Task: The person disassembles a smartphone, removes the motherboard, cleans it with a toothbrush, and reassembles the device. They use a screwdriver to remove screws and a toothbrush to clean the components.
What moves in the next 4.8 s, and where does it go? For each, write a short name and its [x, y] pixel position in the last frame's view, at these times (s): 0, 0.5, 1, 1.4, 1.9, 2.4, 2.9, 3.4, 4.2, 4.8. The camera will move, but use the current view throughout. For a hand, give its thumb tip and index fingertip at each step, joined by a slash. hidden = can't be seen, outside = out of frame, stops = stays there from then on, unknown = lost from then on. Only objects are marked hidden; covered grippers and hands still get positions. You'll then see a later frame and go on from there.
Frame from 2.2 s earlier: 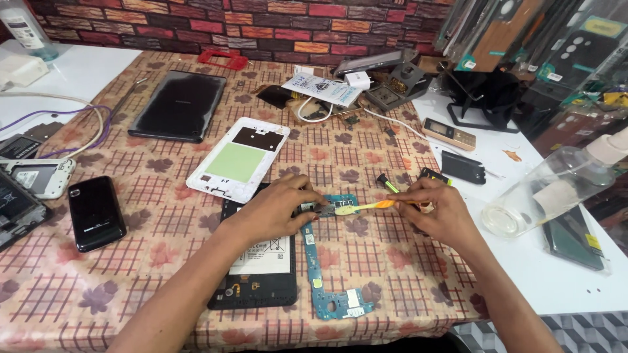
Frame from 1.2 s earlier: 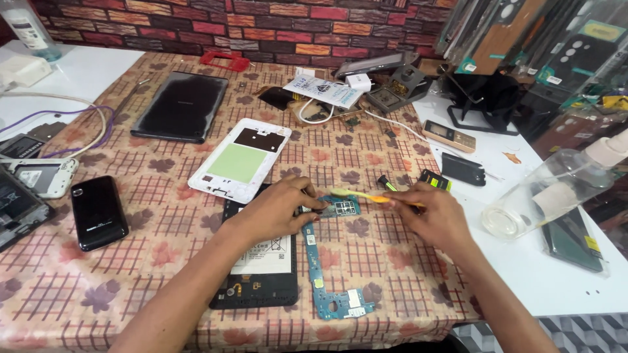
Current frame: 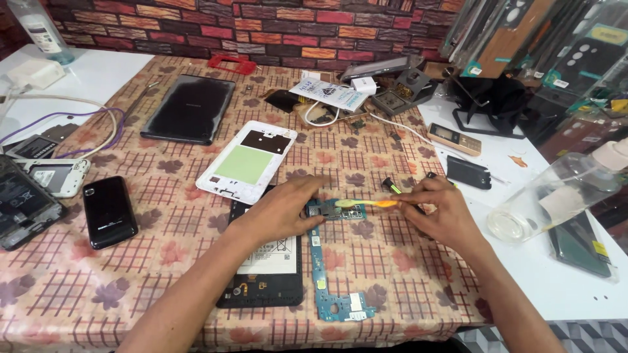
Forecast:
yellow and orange toothbrush: [385, 203] [378, 209] [383, 209] [359, 213] [362, 235] [362, 253] [366, 275] [366, 272] [383, 257] [397, 268]
left hand: [322, 223]/[328, 178] [311, 214]/[324, 208] [308, 214]/[322, 211] [295, 218]/[327, 210] [308, 213]/[324, 207] [316, 222]/[323, 203] [320, 236]/[324, 202] [320, 237]/[323, 203] [321, 238]/[325, 204] [324, 238]/[328, 197]
right hand: [402, 208]/[395, 196] [394, 216]/[388, 202] [397, 217]/[390, 200] [376, 220]/[370, 208] [377, 239]/[371, 227] [379, 252]/[370, 242] [380, 275]/[368, 265] [382, 273]/[369, 264] [394, 258]/[384, 250] [404, 271]/[394, 259]

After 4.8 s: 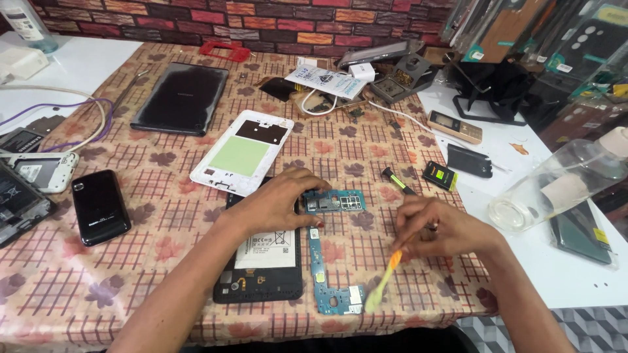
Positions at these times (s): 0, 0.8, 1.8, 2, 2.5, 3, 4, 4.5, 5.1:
yellow and orange toothbrush: [395, 259] [415, 162] [387, 182] [383, 189] [398, 201] [399, 207] [404, 227] [383, 242] [373, 246]
blue C-shaped motherboard: [316, 252] [325, 232] [322, 243] [324, 245] [341, 243] [346, 241] [357, 230] [358, 229] [364, 228]
left hand: [322, 230]/[326, 188] [331, 190]/[331, 149] [333, 214]/[337, 169] [331, 213]/[325, 166] [328, 206]/[313, 190] [327, 208]/[313, 201] [319, 281]/[324, 186] [324, 269]/[326, 187] [314, 208]/[331, 189]
right hand: [403, 261]/[392, 250] [428, 171]/[420, 162] [402, 189]/[396, 174] [401, 195]/[393, 184] [416, 202]/[410, 195] [420, 209]/[409, 198] [422, 229]/[410, 222] [396, 240]/[384, 231] [389, 242]/[377, 234]

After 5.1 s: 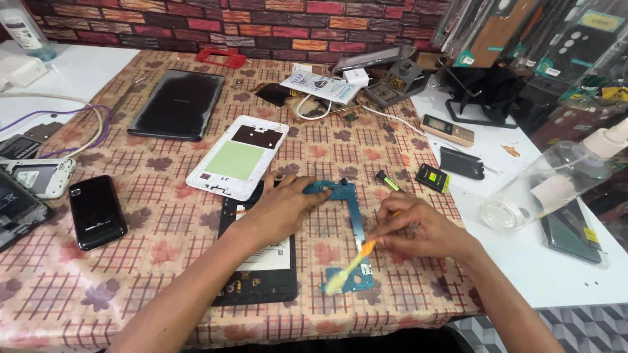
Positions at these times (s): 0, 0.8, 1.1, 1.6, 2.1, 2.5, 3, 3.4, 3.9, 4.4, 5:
yellow and orange toothbrush: [367, 248] [362, 191] [350, 198] [350, 198] [351, 191] [346, 195] [350, 193] [358, 188] [373, 189] [396, 187] [406, 172]
blue C-shaped motherboard: [358, 230] [369, 229] [370, 229] [371, 230] [371, 229] [370, 230] [371, 230] [370, 235] [373, 236] [381, 229] [378, 230]
left hand: [309, 211]/[325, 193] [311, 207]/[320, 149] [310, 207]/[322, 147] [305, 205]/[325, 148] [291, 204]/[323, 151] [288, 200]/[321, 147] [289, 200]/[319, 147] [317, 205]/[321, 156] [318, 203]/[317, 185] [318, 209]/[311, 199] [316, 207]/[312, 197]
right hand: [383, 243]/[371, 235] [382, 199]/[373, 188] [369, 206]/[359, 196] [370, 205]/[361, 196] [376, 199]/[364, 187] [374, 209]/[357, 193] [372, 202]/[362, 190] [381, 197]/[369, 183] [393, 199]/[383, 190] [415, 193]/[408, 180] [427, 184]/[419, 171]

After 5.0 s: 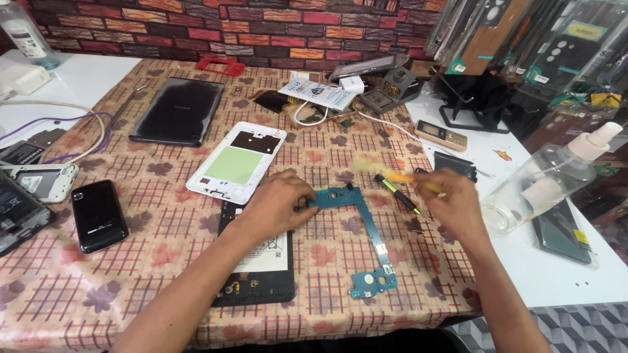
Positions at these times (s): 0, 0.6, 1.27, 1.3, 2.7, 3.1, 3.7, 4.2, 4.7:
blue C-shaped motherboard: [374, 234] [374, 233] [375, 234] [374, 234] [363, 251] [348, 253] [337, 267] [286, 254] [285, 257]
black tablet body with white battery: [254, 247] [254, 247] [255, 246] [255, 246] [315, 252] stops
left hand: [313, 213]/[309, 202] [260, 192]/[246, 162] [259, 212]/[266, 181] [262, 217]/[265, 188] [336, 213]/[335, 180] [333, 210]/[333, 181] [344, 229]/[349, 181] [299, 212]/[308, 177] [301, 215]/[303, 187]
right hand: [421, 189]/[413, 176] [387, 200]/[385, 178] [385, 227]/[356, 216] [383, 226]/[356, 215] [358, 228]/[357, 225] [353, 244]/[335, 231] [343, 256]/[328, 240] [357, 226]/[354, 201] [347, 312]/[328, 287]

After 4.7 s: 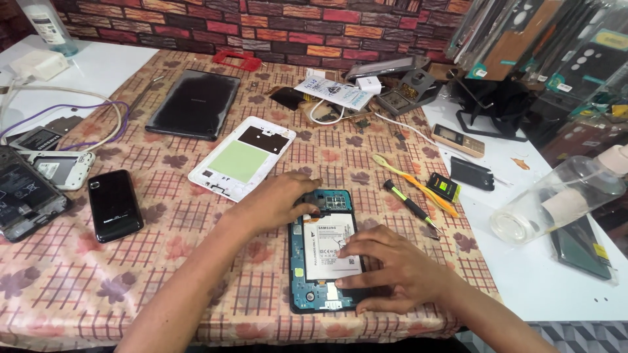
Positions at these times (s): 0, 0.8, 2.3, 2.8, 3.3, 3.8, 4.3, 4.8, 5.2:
black and green screwdriver: [409, 204] [409, 204] [465, 174] [455, 174] [445, 176] [435, 181] [429, 183] [454, 181] [464, 184]
left hand: [316, 212]/[319, 183] [287, 219]/[319, 191] [312, 177]/[320, 163] [321, 201]/[321, 185] [276, 164]/[277, 147] [235, 154]/[223, 138] [234, 155]/[217, 144] [306, 180]/[308, 169] [296, 165]/[297, 154]
right hand: [360, 313]/[341, 286] [363, 316]/[344, 289] [474, 188]/[465, 149] [445, 178]/[446, 163] [433, 184]/[454, 150] [434, 190]/[439, 149] [435, 201]/[435, 158] [446, 201]/[450, 162] [460, 195]/[463, 159]

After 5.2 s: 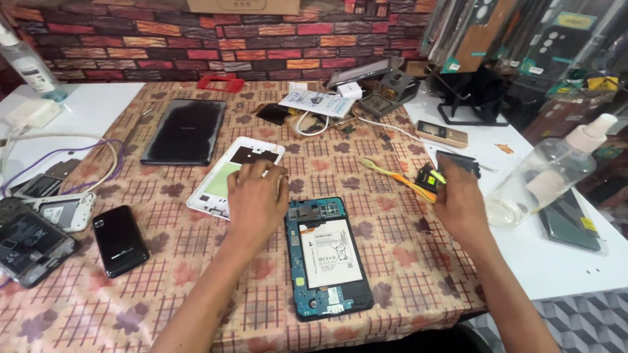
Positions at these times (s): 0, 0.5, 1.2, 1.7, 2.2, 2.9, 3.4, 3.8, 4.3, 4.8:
black and green screwdriver: [439, 183] [415, 185] [417, 187] [419, 189] [422, 178] [421, 163] [357, 229] [350, 258] [349, 264] [347, 266]
left hand: [283, 184]/[283, 173] [203, 182]/[191, 173] [292, 217]/[299, 208] [311, 220]/[315, 205] [297, 302]/[324, 211] [300, 307]/[327, 217] [297, 307]/[335, 226] [300, 311]/[336, 227] [311, 328]/[350, 258] [311, 328]/[351, 258]
right hand: [443, 192]/[440, 158] [424, 200]/[414, 171] [393, 215]/[381, 179] [403, 205]/[428, 175] [416, 190]/[445, 152] [410, 176]/[440, 141] [358, 248]/[374, 193] [350, 283]/[360, 224] [348, 290]/[359, 234] [346, 293]/[355, 235]

